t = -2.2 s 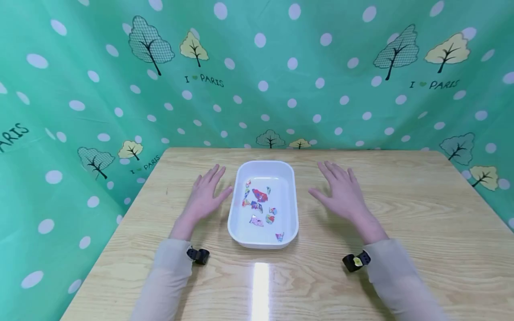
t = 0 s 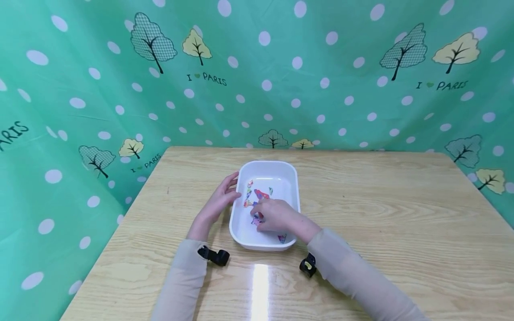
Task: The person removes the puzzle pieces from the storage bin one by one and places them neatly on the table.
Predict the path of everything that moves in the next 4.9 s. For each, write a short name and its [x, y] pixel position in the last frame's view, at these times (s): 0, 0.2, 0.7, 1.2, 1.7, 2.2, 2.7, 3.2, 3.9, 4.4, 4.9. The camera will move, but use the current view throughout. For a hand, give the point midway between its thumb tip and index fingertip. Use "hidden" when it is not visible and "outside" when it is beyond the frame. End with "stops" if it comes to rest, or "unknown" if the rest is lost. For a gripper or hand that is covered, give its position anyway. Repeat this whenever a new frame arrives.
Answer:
pink and purple puzzle piece: [256, 221] [256, 221] [258, 222] [258, 221] [258, 217] [264, 203] [280, 187] [299, 180] [313, 183] [317, 188] [318, 190]
right hand: [251, 224] [251, 225] [252, 225] [254, 225] [253, 219] [258, 205] [276, 188] [294, 180] [310, 182] [314, 186] [316, 191]

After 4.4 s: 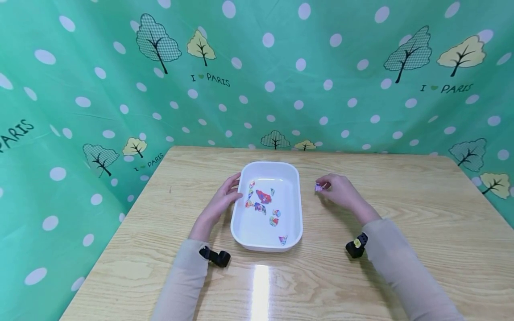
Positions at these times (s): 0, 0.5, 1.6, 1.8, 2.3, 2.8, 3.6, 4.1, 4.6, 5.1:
right hand: [316, 188] [318, 193] [315, 191] [312, 188] [297, 185] [279, 196] [263, 215] [265, 221] [268, 226] [270, 226]

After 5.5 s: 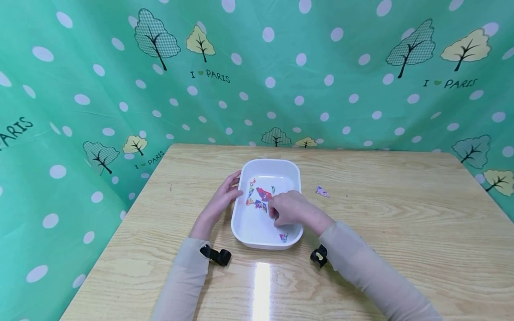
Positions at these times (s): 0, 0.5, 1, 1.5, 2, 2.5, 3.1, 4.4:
red and green puzzle piece: hidden hidden [275, 212] [278, 206] [290, 194] [307, 185] [324, 186] [333, 191]
right hand: [271, 225] [274, 223] [272, 222] [270, 214] [284, 199] [302, 189] [318, 189] [330, 193]

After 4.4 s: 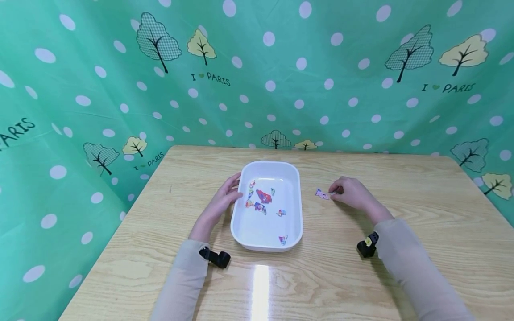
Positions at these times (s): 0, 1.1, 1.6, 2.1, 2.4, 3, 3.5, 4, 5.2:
small blue and pink puzzle piece: [281, 212] [281, 212] [281, 212] [281, 212] [281, 212] [281, 211] [281, 208] hidden [280, 201]
right hand: [329, 195] [305, 192] [288, 193] [273, 205] [273, 210] [275, 214] [276, 214] [278, 215] [272, 208]

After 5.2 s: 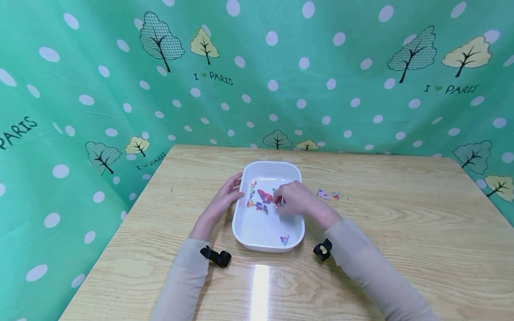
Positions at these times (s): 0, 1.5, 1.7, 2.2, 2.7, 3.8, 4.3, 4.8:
small blue and pink puzzle piece: [282, 202] [315, 184] [322, 184] [337, 187] [345, 191] [349, 195] hidden hidden
right hand: [274, 208] [311, 185] [318, 186] [333, 188] [343, 192] [348, 197] [340, 191] [316, 189]

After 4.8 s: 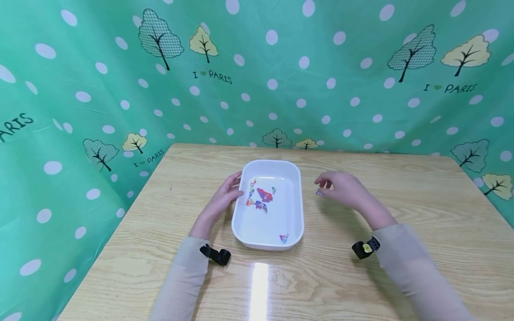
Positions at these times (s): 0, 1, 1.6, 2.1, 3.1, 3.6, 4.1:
triangular purple and blue puzzle piece: [284, 237] [284, 237] [284, 237] [282, 237] [279, 229] [279, 217] [288, 202]
right hand: [315, 188] [282, 215] [278, 234] [280, 239] [277, 233] [277, 222] [284, 207]

